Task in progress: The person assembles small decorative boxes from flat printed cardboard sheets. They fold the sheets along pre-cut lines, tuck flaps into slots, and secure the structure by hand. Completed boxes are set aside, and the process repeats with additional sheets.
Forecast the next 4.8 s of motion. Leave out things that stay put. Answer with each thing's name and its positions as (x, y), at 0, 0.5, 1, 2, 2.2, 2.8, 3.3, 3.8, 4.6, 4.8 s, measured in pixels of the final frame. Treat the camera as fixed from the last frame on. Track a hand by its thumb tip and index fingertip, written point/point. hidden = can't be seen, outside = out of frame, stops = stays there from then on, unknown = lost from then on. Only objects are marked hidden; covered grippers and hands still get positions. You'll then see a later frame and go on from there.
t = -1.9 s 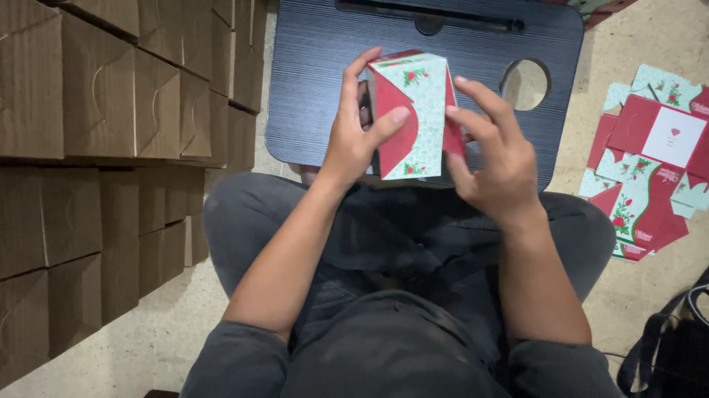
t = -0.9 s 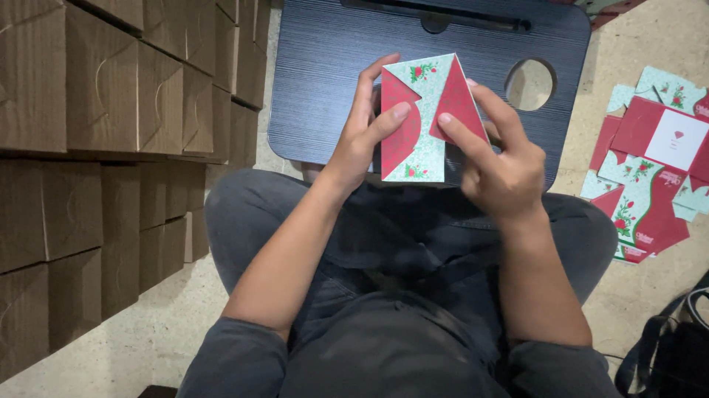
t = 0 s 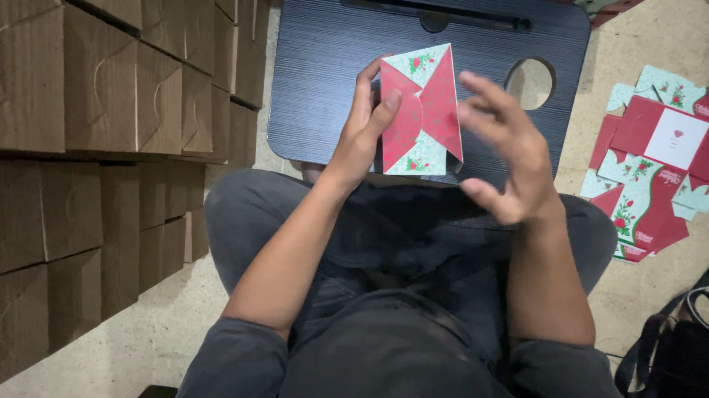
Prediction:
red and mint floral gift box: (420, 111) (420, 119) (439, 115) (434, 120) (433, 120) (364, 75) (577, 32) outside hidden hidden
left hand: (395, 95)/(388, 61) (393, 95)/(404, 74) (380, 140)/(400, 57) (416, 131)/(397, 47) (419, 135)/(400, 48) (367, 117)/(308, 70) (460, 155)/(443, 85) (465, 151)/(458, 83) (474, 148)/(465, 81) (473, 149)/(462, 83)
right hand: (468, 176)/(461, 110) (468, 185)/(476, 76) (460, 167)/(482, 78) (463, 155)/(483, 74) (456, 158)/(482, 80) (444, 139)/(453, 73) (594, 91)/(640, 49) outside outside outside

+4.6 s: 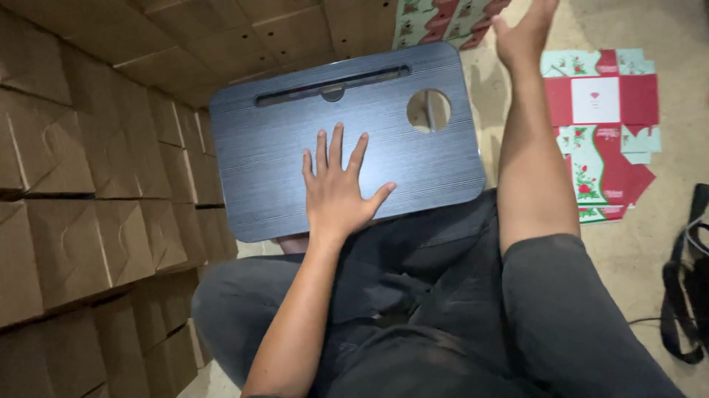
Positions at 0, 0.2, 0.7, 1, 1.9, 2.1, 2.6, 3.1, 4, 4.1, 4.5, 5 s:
flat printed cardboard sheet with white back: (598, 130) (598, 130) (598, 130) (598, 130) (605, 131) (605, 129) outside (526, 113) (345, 171) (343, 171) (333, 175) (333, 172)
left hand: (395, 184)/(365, 134) (395, 185)/(364, 136) (397, 186)/(366, 138) (403, 187)/(372, 139) (399, 185)/(369, 136) (399, 184)/(370, 139) (391, 190)/(363, 139) (271, 175)/(296, 149) (358, 198)/(340, 161) (358, 196)/(340, 161) (364, 195)/(351, 156) (379, 198)/(375, 158)
right hand: (493, 13)/outside (557, 9)/outside (523, 145)/(572, 107) (539, 128)/(571, 110) (558, 114)/(563, 115) (573, 112)/(574, 115) outside (535, 182)/(535, 166) (463, 175)/(468, 153) (463, 174)/(468, 148) (388, 217)/(388, 178) (387, 178)/(384, 138)

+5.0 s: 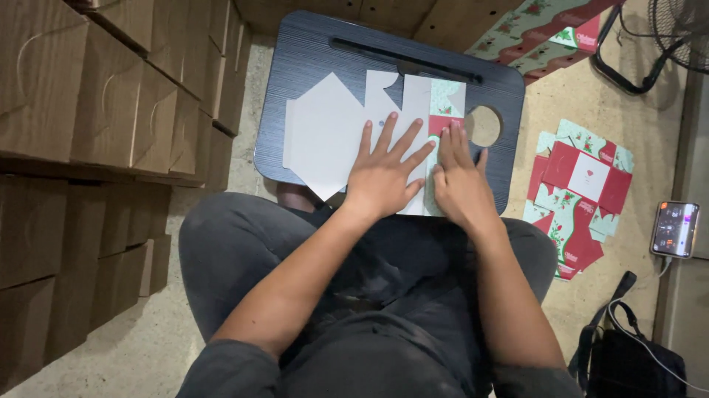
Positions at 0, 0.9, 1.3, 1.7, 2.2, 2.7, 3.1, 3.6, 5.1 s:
flat printed cardboard sheet with white back: (388, 142) (388, 144) (387, 143) (417, 146) (391, 137) (387, 145) (385, 145) (390, 149) (428, 145)
left hand: (424, 182)/(432, 144) (412, 173)/(432, 143) (405, 167)/(416, 124) (396, 178)/(392, 127) (348, 101)/(356, 96) (384, 159)/(327, 87) (382, 160)/(334, 93) (347, 126)/(336, 93) (408, 154)/(416, 106)
right hand: (435, 167)/(444, 129) (431, 179)/(459, 140) (446, 177)/(464, 140) (528, 158)/(514, 136) (417, 178)/(418, 140) (391, 197)/(411, 154) (391, 168)/(415, 137) (411, 177)/(430, 147) (451, 163)/(471, 142)

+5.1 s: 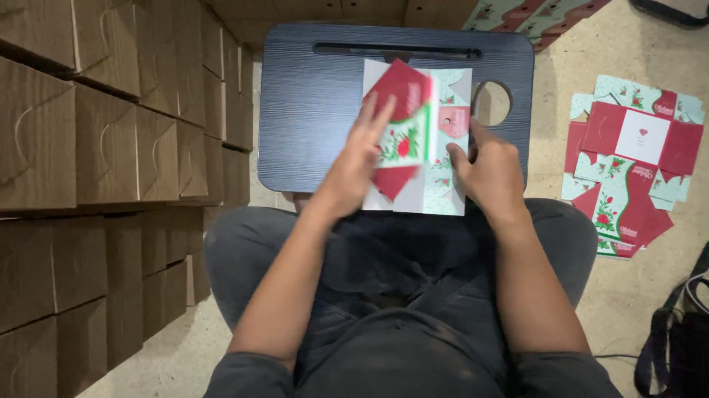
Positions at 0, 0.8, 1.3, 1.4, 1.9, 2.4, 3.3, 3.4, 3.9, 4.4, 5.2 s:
flat printed cardboard sheet with white back: (414, 136) (404, 136) (404, 136) (405, 137) (410, 145) (379, 125) (359, 125) (359, 125) (355, 125) (352, 118) (353, 118)
left hand: (378, 152)/(391, 100) (412, 167)/(395, 124) (415, 177)/(394, 125) (417, 185)/(392, 125) (382, 175)/(360, 118) (302, 131)/(239, 92) (433, 187)/(430, 148) (432, 186)/(430, 150) (405, 206)/(417, 152) (386, 155)/(374, 117) (358, 157)/(345, 117)
right hand: (449, 149)/(470, 123) (424, 177)/(416, 144) (414, 171)/(418, 136) (416, 181)/(424, 137) (485, 177)/(487, 122) (483, 137)/(486, 111) (440, 145)/(478, 101) (439, 144)/(473, 104) (460, 144)/(456, 132) (429, 170)/(432, 130) (414, 153)/(435, 112)

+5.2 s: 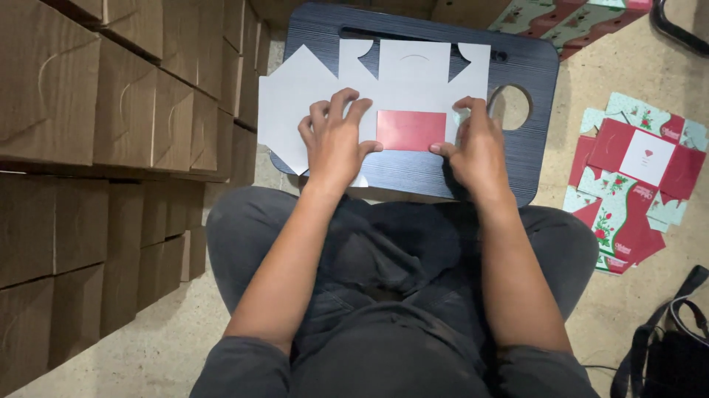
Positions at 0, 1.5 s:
flat printed cardboard sheet with white back: (376, 108) (416, 106)
right hand: (432, 151)/(458, 111) (409, 150)/(458, 125)

